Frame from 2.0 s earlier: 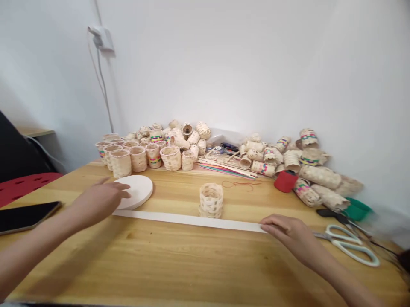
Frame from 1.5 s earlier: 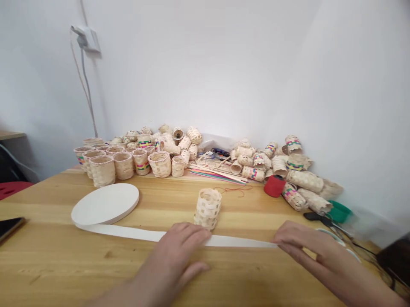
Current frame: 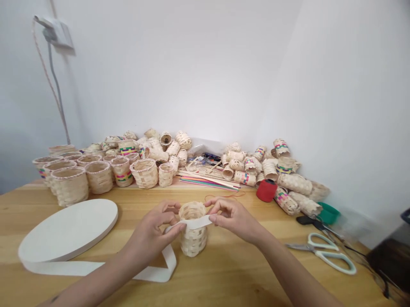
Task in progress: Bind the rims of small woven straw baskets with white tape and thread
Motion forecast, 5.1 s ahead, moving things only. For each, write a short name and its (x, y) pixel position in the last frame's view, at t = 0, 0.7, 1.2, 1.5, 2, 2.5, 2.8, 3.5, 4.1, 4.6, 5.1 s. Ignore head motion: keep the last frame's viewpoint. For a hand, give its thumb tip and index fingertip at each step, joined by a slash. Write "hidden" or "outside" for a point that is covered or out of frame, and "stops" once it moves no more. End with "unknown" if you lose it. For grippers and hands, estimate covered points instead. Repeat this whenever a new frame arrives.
small woven straw basket: (193, 229) (195, 231) (197, 249) (201, 263) (206, 278) (207, 288) (196, 293) (194, 293) (181, 268) (180, 259) (171, 255)
white tape strip on a roll: (197, 223) (196, 230) (198, 251) (200, 264) (204, 277) (196, 304) outside outside (188, 261) (180, 265) (174, 249)
left hand: (183, 223)/(175, 237) (182, 227)/(177, 240) (183, 242)/(175, 255) (184, 248)/(183, 254) (183, 241)/(183, 253) (186, 244)/(190, 254) (188, 251)/(191, 264) (192, 253)/(199, 263) (185, 279)/(192, 215) (179, 286)/(188, 208) (171, 267)/(186, 201)
right hand: (209, 217)/(213, 222) (208, 218)/(212, 220) (211, 241)/(204, 234) (219, 252)/(218, 259) (225, 262)/(226, 268) (225, 275)/(231, 288) (213, 280)/(221, 296) (211, 277)/(216, 289) (205, 251)/(204, 255) (195, 257)/(199, 203) (189, 242)/(182, 213)

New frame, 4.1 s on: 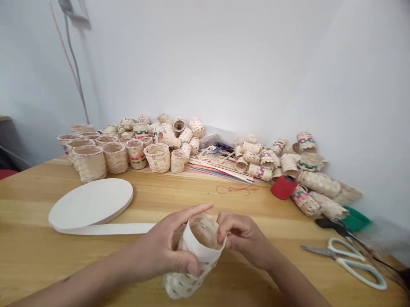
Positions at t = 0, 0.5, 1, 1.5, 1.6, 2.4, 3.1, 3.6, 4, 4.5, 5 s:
small woven straw basket: (193, 255) (193, 246) (183, 242) (178, 223) (180, 223) (183, 212) (182, 215) (184, 211) (185, 209) (188, 213) (192, 212)
white tape strip on a roll: (202, 251) (194, 254) (188, 236) (183, 229) (185, 227) (185, 223) (185, 220) (185, 221) (186, 220) (192, 229) (212, 207)
left hand: (200, 270)/(206, 204) (194, 276)/(202, 197) (187, 256)/(200, 190) (182, 238)/(192, 181) (183, 238)/(192, 182) (185, 228)/(189, 179) (188, 226)/(188, 179) (186, 225)/(188, 180) (188, 220)/(189, 181) (190, 219)/(201, 199) (159, 175)/(171, 166)
right hand: (222, 244)/(219, 247) (211, 249)/(214, 192) (205, 233)/(196, 201) (192, 220)/(202, 213) (193, 218)/(203, 215) (199, 212)/(207, 216) (202, 205)/(204, 213) (204, 207)/(206, 215) (206, 208)/(202, 215) (201, 209)/(202, 215) (209, 198)/(213, 205)

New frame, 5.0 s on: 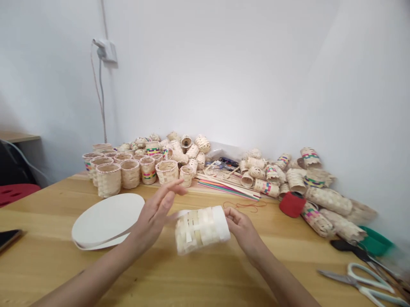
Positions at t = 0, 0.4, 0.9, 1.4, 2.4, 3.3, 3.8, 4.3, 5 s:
small woven straw basket: (202, 229) (210, 219) (226, 224) (214, 204) (205, 234) (202, 217) (202, 225) (205, 233) (203, 242)
white tape strip on a roll: (221, 223) (225, 214) (191, 217) (217, 237) (196, 238) (209, 236) (212, 238) (213, 243) (212, 247)
left hand: (175, 192)/(183, 183) (189, 209)/(193, 200) (182, 210)/(185, 214) (206, 231)/(212, 228) (204, 247)/(211, 211) (200, 227)/(197, 198) (202, 230)/(200, 201) (203, 239)/(204, 206) (202, 239)/(206, 209)
right hand: (218, 214)/(221, 221) (225, 210)/(229, 217) (230, 214)/(227, 213) (222, 214)/(220, 214) (222, 220)/(218, 225) (216, 225)/(215, 203) (222, 224)/(214, 204) (222, 233)/(213, 213) (226, 240)/(214, 218)

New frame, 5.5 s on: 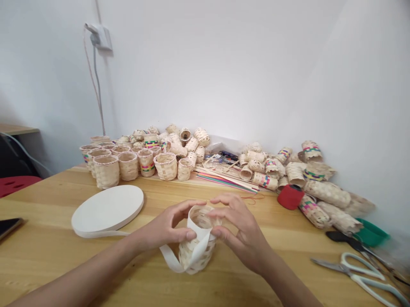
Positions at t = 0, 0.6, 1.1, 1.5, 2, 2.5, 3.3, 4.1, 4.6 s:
small woven straw basket: (198, 239) (209, 232) (204, 233) (206, 229) (207, 228) (208, 229) (209, 233) stops
white tape strip on a roll: (201, 243) (199, 234) (209, 232) (210, 229) (209, 228) (209, 231) (210, 237) stops
left hand: (196, 235)/(206, 204) (210, 239)/(201, 228) (203, 225)/(198, 231) (199, 226)/(203, 227) (197, 228)/(197, 238) (198, 227)/(199, 239) (203, 238)/(200, 247) (201, 235)/(200, 248) (200, 236)/(203, 246)
right hand: (213, 226)/(209, 219) (208, 225)/(211, 237) (206, 241)/(202, 231) (205, 237)/(204, 229) (205, 239)/(204, 229) (205, 241)/(206, 217) (203, 247)/(202, 203) stops

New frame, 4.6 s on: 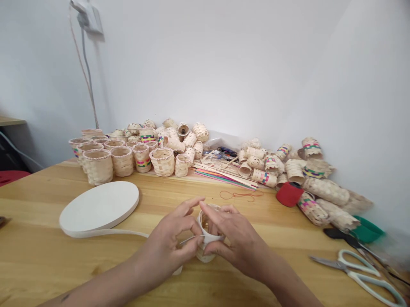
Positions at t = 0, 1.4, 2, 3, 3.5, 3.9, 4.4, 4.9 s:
small woven straw basket: (208, 234) (210, 230) (208, 231) (208, 232) (208, 233) (207, 232) (212, 235) (222, 236)
left hand: (198, 237)/(201, 247) (200, 232)/(202, 241) (199, 231)/(199, 241) (199, 230)/(199, 244) (202, 236)/(199, 235) (200, 234)/(196, 245) (197, 229)/(201, 237) (193, 231)/(198, 241)
right hand: (200, 250)/(198, 203) (213, 241)/(205, 205) (212, 243)/(204, 209) (209, 234)/(212, 242) (208, 236)/(208, 243) (207, 237)/(210, 245) (226, 209)/(218, 196) (225, 217)/(221, 219)

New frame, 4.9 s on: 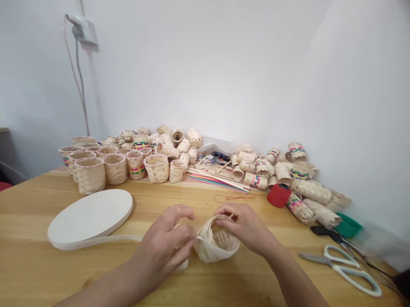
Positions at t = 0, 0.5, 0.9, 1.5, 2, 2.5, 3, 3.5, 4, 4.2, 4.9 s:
small woven straw basket: (217, 239) (250, 184) (262, 186) (221, 179) (201, 186) stops
white tape strip on a roll: (204, 244) (197, 223) (192, 223) (194, 224) (193, 226) (193, 227) (191, 222) (181, 214) (184, 214) (186, 215) (186, 219)
white-handled scissors: (339, 266) (339, 266) (339, 266) (339, 266) (339, 266) (336, 265) outside (208, 239) (236, 241) (222, 283) (216, 267)
left hand: (188, 234)/(192, 243) (185, 221)/(183, 225) (187, 217)/(180, 225) (189, 219)/(183, 226) unknown
right hand: (218, 219)/(214, 221) (252, 189)/(253, 187) (269, 189)/(265, 188) (236, 192)/(234, 187) (227, 203)/(218, 191) (359, 273)/(325, 250) outside (202, 232)/(195, 224) (232, 232)/(220, 226) (225, 291)/(207, 277) (210, 270)/(205, 277)

